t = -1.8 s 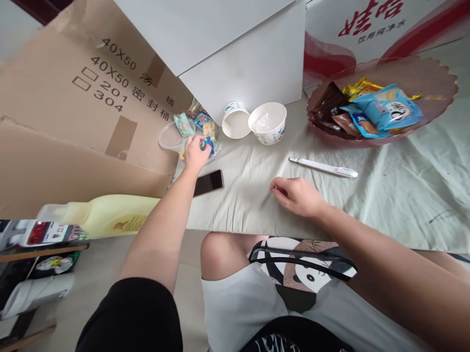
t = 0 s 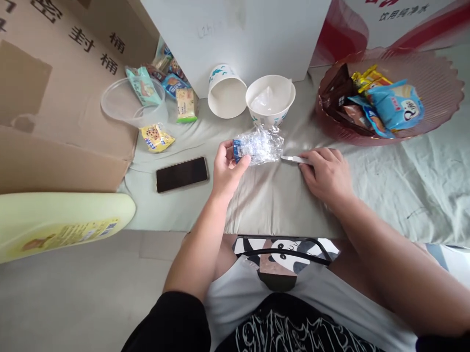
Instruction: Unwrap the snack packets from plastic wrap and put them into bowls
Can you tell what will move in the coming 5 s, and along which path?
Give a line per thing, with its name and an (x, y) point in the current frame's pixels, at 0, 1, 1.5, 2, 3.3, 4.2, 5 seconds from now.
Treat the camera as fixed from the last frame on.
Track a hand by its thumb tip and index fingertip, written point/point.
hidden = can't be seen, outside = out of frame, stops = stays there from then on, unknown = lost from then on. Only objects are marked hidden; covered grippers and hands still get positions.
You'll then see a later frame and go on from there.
dark blue snack packets: (248, 149) (266, 150) (243, 141) (261, 153) (280, 176) (280, 170) (277, 172)
clear plastic wrap: (261, 146) (270, 151) (245, 139) (261, 153) (268, 166) (272, 169) (265, 186)
white utility knife: (307, 161) (303, 163) (294, 167) (315, 157) (309, 157) stops
left hand: (252, 157)/(239, 143) (284, 164)/(260, 137) (258, 146)/(232, 134) (273, 161)/(251, 143) (248, 158)/(242, 156) (242, 154)/(241, 153) (253, 197)/(252, 199)
right hand: (303, 163)/(299, 158) (304, 170)/(289, 152) (300, 173)/(284, 159) (314, 166)/(309, 146) (311, 171)/(300, 171) (324, 161)/(320, 151) (303, 188)/(296, 192)

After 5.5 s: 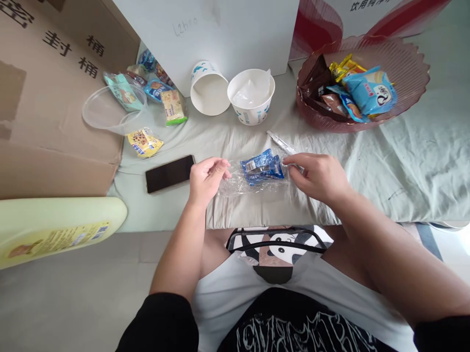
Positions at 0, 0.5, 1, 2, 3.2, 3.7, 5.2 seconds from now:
dark blue snack packets: (262, 167) (262, 167) (257, 170) (304, 140) (328, 72) stops
clear plastic wrap: (251, 177) (248, 192) (253, 196) (259, 179) (256, 182) (264, 177) (256, 159)
left hand: (227, 158)/(227, 169) (207, 153)/(207, 155) (240, 168)/(239, 170) (237, 154)/(232, 158) (217, 157)/(214, 152) (247, 175)/(247, 164) (220, 176)/(226, 175)
right hand: (291, 168)/(281, 167) (283, 169)/(274, 159) (274, 173)/(261, 160) (309, 138)/(301, 144) (266, 184)/(257, 172) (279, 167)/(277, 143) (287, 169)/(279, 168)

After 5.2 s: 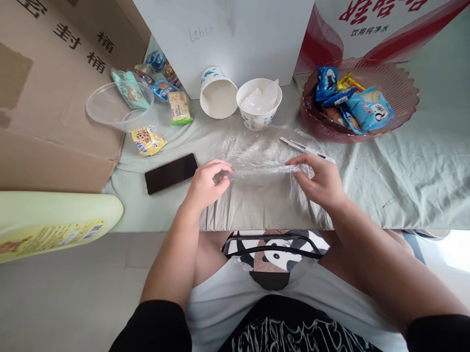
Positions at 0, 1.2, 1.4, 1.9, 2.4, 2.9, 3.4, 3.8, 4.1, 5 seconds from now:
clear plastic wrap: (263, 161) (264, 156) (266, 155) (263, 159) (267, 152) (264, 160) (267, 157) (266, 159) (266, 167) (267, 172)
left hand: (226, 177)/(232, 176) (227, 165)/(226, 162) (230, 161)/(224, 161) (237, 165)/(230, 164) (235, 157)/(228, 157) (231, 165)/(224, 170) (238, 153)/(237, 164) (227, 154)/(230, 161) (233, 162)/(231, 168) (234, 167)/(234, 166)
right hand: (292, 173)/(285, 171) (299, 167)/(301, 145) (304, 160)/(306, 141) (311, 153)/(304, 147) (303, 160)/(306, 139) (303, 164)/(296, 153) (307, 164)/(300, 154) (310, 160)/(308, 147) stops

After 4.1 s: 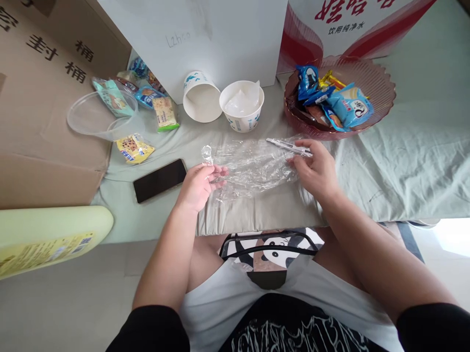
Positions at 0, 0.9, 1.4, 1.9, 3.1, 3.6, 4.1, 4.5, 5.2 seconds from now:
clear plastic wrap: (252, 170) (255, 175) (256, 182) (262, 183) (264, 190) (252, 184) (250, 179) (263, 179) (259, 198)
left hand: (218, 168)/(218, 173) (222, 172)/(222, 171) (225, 176)/(222, 171) (227, 181)/(227, 181) (242, 186)/(237, 189) (222, 180)/(209, 182) (241, 205)/(230, 202) (258, 228)/(251, 223) (240, 169)/(246, 156)
right hand: (296, 158)/(292, 147) (296, 158)/(292, 148) (295, 159)/(290, 151) (298, 160)/(292, 155) (294, 158)/(291, 164) (297, 155)/(295, 149) (286, 148)/(270, 159) (279, 156)/(288, 140) (275, 163)/(280, 143)

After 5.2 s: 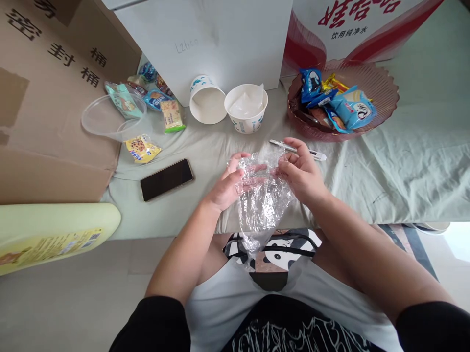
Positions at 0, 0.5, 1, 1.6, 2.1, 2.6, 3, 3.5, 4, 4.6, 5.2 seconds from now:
clear plastic wrap: (261, 198) (259, 201) (262, 210) (263, 205) (254, 205) (255, 207) (257, 197) (259, 188) (262, 191) (264, 188) (264, 182)
left hand: (244, 168)/(249, 157) (246, 163)/(250, 159) (240, 158)/(243, 165) (246, 164)/(246, 154) (244, 167)/(242, 160) (241, 170)/(238, 166) (233, 163)/(227, 157) (244, 164)/(229, 144) (247, 169)/(238, 154) (254, 174)/(246, 162) (252, 171)/(240, 154)
right hand: (277, 163)/(283, 144) (275, 163)/(279, 144) (273, 165)/(280, 165) (277, 160)/(286, 161) (284, 156)/(290, 154) (282, 157)/(288, 149) (271, 165)/(279, 140) (279, 159)/(282, 146) (278, 160)/(280, 150) (272, 165)/(271, 161) (274, 165)/(276, 149)

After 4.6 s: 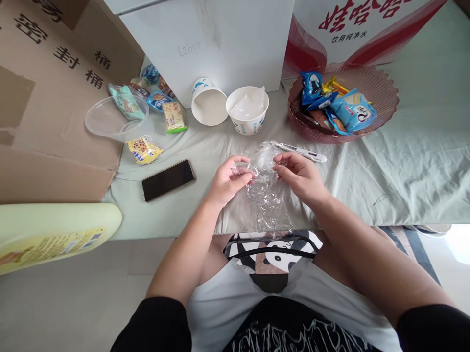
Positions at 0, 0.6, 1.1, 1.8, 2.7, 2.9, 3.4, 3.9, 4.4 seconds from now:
clear plastic wrap: (264, 189) (265, 183) (260, 177) (264, 187) (257, 176) (258, 177) (264, 172) (264, 164) (260, 160)
left hand: (255, 175)/(247, 163) (253, 172)/(241, 155) (250, 175)/(248, 161) (241, 162)/(234, 169) (238, 156)/(239, 167) (241, 157)/(241, 166) (248, 179)/(238, 159) (264, 186)/(262, 157) (244, 164)/(257, 154)
right hand: (273, 167)/(272, 162) (275, 166)/(277, 150) (277, 166)/(275, 151) (281, 156)/(277, 169) (269, 165)/(269, 161) (266, 165)/(270, 172) (277, 156)/(278, 157) (275, 157)/(266, 153) (264, 167)/(265, 155)

